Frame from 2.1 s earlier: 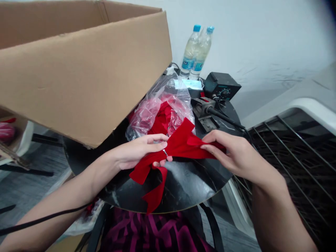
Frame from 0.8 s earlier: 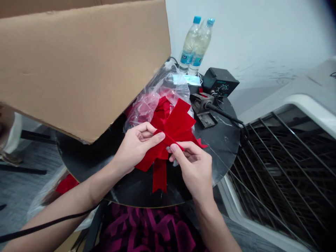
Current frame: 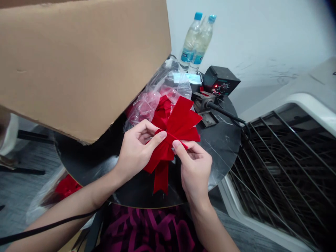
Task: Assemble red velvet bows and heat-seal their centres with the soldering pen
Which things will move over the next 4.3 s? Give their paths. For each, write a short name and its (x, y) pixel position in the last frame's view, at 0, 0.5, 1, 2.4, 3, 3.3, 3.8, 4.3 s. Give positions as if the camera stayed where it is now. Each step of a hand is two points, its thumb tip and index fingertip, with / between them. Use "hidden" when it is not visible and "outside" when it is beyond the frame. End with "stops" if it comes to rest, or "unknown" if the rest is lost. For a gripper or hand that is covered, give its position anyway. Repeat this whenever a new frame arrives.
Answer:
red velvet bow: (170, 138) (170, 138) (171, 137) (172, 143) (174, 144) (174, 147) (173, 152) (171, 151)
left hand: (169, 133)/(160, 136) (170, 137)/(163, 134) (169, 134)/(163, 131) (175, 147)/(166, 141) (172, 153)/(167, 140) (173, 156)/(160, 132) (171, 141)/(165, 157) (172, 149)/(165, 152)
right hand: (174, 142)/(177, 147) (176, 142)/(181, 151) (175, 141)/(180, 145) (177, 146)/(184, 151) (177, 149)/(180, 150) (174, 158)/(181, 155) unknown

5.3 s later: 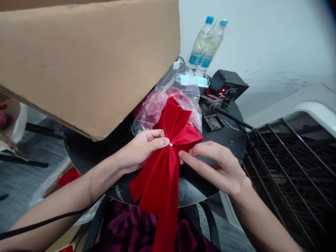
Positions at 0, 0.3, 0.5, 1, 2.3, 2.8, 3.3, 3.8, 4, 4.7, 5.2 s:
red velvet bow: (172, 146) (172, 149) (173, 149) (169, 154) (167, 143) (171, 149) (172, 150) (174, 149) (174, 148) (172, 152) (171, 152)
left hand: (175, 142)/(169, 143) (173, 145)/(167, 128) (174, 146)/(166, 130) (171, 151)/(161, 131) (167, 139)/(146, 123) (169, 145)/(160, 133) (173, 144)/(166, 135) (174, 142)/(167, 135) (173, 143)/(165, 134) (173, 149)/(164, 137) (173, 154)/(166, 137)
right hand: (189, 158)/(181, 158) (192, 168)/(179, 167) (194, 166)/(180, 164) (199, 150)/(193, 152) (167, 178)/(168, 188) (190, 162)/(185, 158) (188, 170)/(184, 169) (189, 170)/(184, 169) (192, 163)/(181, 160) (189, 164)/(178, 162) (190, 167)/(179, 163)

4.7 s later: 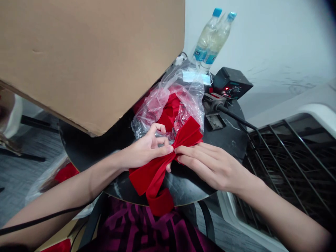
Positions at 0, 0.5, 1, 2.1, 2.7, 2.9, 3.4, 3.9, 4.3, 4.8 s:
red velvet bow: (174, 150) (173, 150) (173, 144) (174, 145) (174, 147) (173, 145) (174, 139) (172, 150) (174, 147) (170, 142)
left hand: (175, 147)/(165, 135) (175, 153)/(168, 135) (175, 152)/(172, 136) (176, 149)/(176, 143) (176, 147)/(171, 144) (177, 146)/(169, 145) (178, 139)/(170, 142) (173, 151)/(166, 148) (178, 148)/(172, 150) (173, 135)/(168, 148)
right hand: (191, 164)/(179, 161) (192, 167)/(181, 162) (180, 151)/(180, 149) (175, 147)/(178, 152) (173, 151)/(177, 155) (171, 148)/(176, 153) (170, 141)/(175, 148) (173, 151)/(178, 158) (172, 149)/(178, 157) (184, 165)/(186, 150)

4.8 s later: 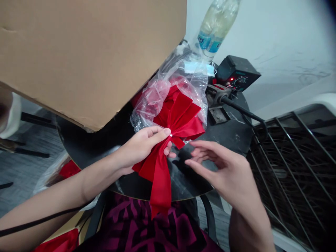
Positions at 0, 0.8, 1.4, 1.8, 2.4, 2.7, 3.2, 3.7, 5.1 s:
red velvet bow: (171, 136) (174, 142) (175, 145) (175, 150) (175, 152) (174, 150) (176, 141) (174, 143) (175, 131)
left hand: (174, 129)/(169, 142) (178, 140)/(170, 146) (178, 144)/(174, 146) (180, 154)/(179, 153) (177, 159)/(180, 155) (175, 156)/(179, 153) (176, 145)/(173, 145) (175, 140)/(175, 145) (177, 135)/(169, 126)
right hand: (186, 160)/(188, 144) (189, 155)/(179, 150) (191, 154)/(183, 150) (184, 151)/(180, 150) (180, 149)/(177, 147) (176, 148)/(179, 148) (181, 150)/(182, 145) (187, 148)/(182, 148) (176, 133)/(180, 137)

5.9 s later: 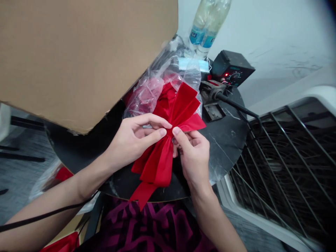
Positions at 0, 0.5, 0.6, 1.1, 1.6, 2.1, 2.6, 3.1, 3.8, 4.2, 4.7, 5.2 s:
red velvet bow: (170, 131) (165, 127) (167, 128) (164, 128) (164, 129) (163, 132) stops
black soldering pen: (228, 102) (228, 102) (228, 102) (229, 100) (258, 126) (215, 155) (203, 153) (200, 153) (199, 154) (196, 158) (194, 158) (191, 157)
left hand: (169, 131)/(170, 128) (164, 126)/(165, 122) (164, 127)/(164, 122) (162, 128)/(163, 123) (162, 131)/(164, 126) (164, 134)/(165, 129) (163, 135)/(165, 129) (163, 135)/(165, 129) (162, 134)/(165, 128) stops
right hand: (174, 127)/(176, 136) (189, 134)/(188, 133) (210, 119)/(210, 123) (220, 97)/(227, 94) (257, 124)/(258, 123) (207, 148)/(211, 144) (195, 147)/(198, 145) (190, 147)/(197, 146) (190, 147)/(195, 144) (190, 150)/(193, 151) (187, 150)/(191, 147) (183, 148)/(188, 145)

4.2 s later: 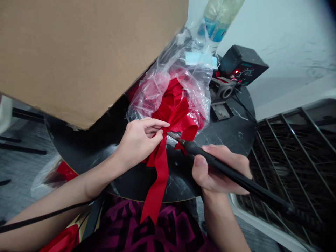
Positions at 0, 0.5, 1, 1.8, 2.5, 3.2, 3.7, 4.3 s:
red velvet bow: (166, 131) (166, 131) (166, 132) (165, 127) (163, 128) (169, 133) (171, 136) (138, 150)
black soldering pen: (218, 165) (215, 164) (212, 163) (305, 116) (244, 96) (243, 99) stops
left hand: (166, 132)/(170, 126) (166, 132)/(170, 126) (165, 131)/(170, 126) (164, 129)/(166, 122) (164, 129)/(166, 122) (167, 133)/(171, 126) (169, 136)/(174, 129) (133, 153)/(125, 137)
right hand: (199, 152)/(203, 152) (195, 150)/(200, 148) (191, 149)/(196, 145) (290, 114)/(304, 117) (235, 96)/(241, 92) (227, 109)/(223, 121) (180, 134)/(176, 143) (186, 173)/(185, 180)

